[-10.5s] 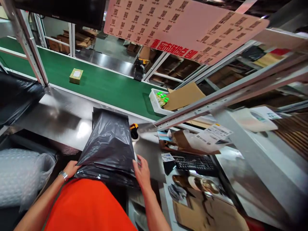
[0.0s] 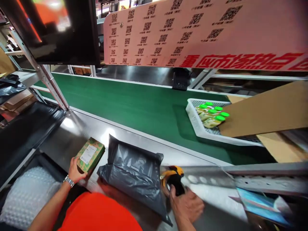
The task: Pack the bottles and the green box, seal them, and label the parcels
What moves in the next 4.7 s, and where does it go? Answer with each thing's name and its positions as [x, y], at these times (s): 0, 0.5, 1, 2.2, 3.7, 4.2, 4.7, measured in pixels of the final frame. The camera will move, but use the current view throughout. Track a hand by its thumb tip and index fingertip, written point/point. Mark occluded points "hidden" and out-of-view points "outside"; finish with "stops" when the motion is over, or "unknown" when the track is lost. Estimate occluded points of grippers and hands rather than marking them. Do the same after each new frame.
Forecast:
green patterned box: [90, 157] [84, 162] [78, 158] [82, 156] [79, 159] [77, 154] [76, 155]
yellow tape dispenser: [173, 181] [186, 190] [104, 203] [95, 186] [88, 177] [74, 162] [84, 168]
left hand: [85, 172]/[80, 158] [79, 181]/[73, 162] [78, 172]/[83, 180] [82, 162]/[77, 152] [74, 171]/[73, 155] [76, 173]/[68, 156] unknown
right hand: [170, 183]/[179, 183] [191, 193]/[196, 189] [109, 214]/[112, 204] [94, 197]/[95, 184] [87, 189]/[88, 176] [74, 170]/[75, 160] [83, 176]/[83, 166]

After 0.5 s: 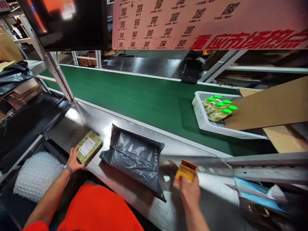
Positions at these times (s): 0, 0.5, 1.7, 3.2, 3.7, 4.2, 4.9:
green patterned box: [89, 148] [83, 143] [86, 142] [84, 144] [82, 140] [81, 140] [79, 141]
yellow tape dispenser: [185, 175] [107, 179] [98, 168] [92, 159] [79, 146] [88, 151] [86, 152]
left hand: [83, 164]/[78, 147] [83, 154]/[88, 162] [87, 147]/[82, 139] [79, 154]/[78, 141] [81, 157]/[74, 142] unknown
right hand: [189, 177]/[196, 175] [111, 187]/[113, 181] [97, 176]/[98, 166] [91, 169]/[92, 159] [79, 152]/[80, 145] [88, 158]/[88, 150] [85, 157]/[86, 148]

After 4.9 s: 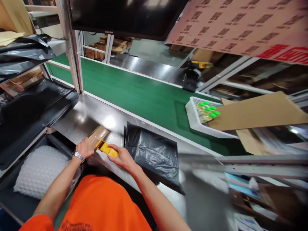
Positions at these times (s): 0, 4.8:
green patterned box: [98, 138] [125, 78]
yellow tape dispenser: [107, 150] [203, 203]
right hand: [108, 156]/[106, 146] [186, 172]/[176, 171]

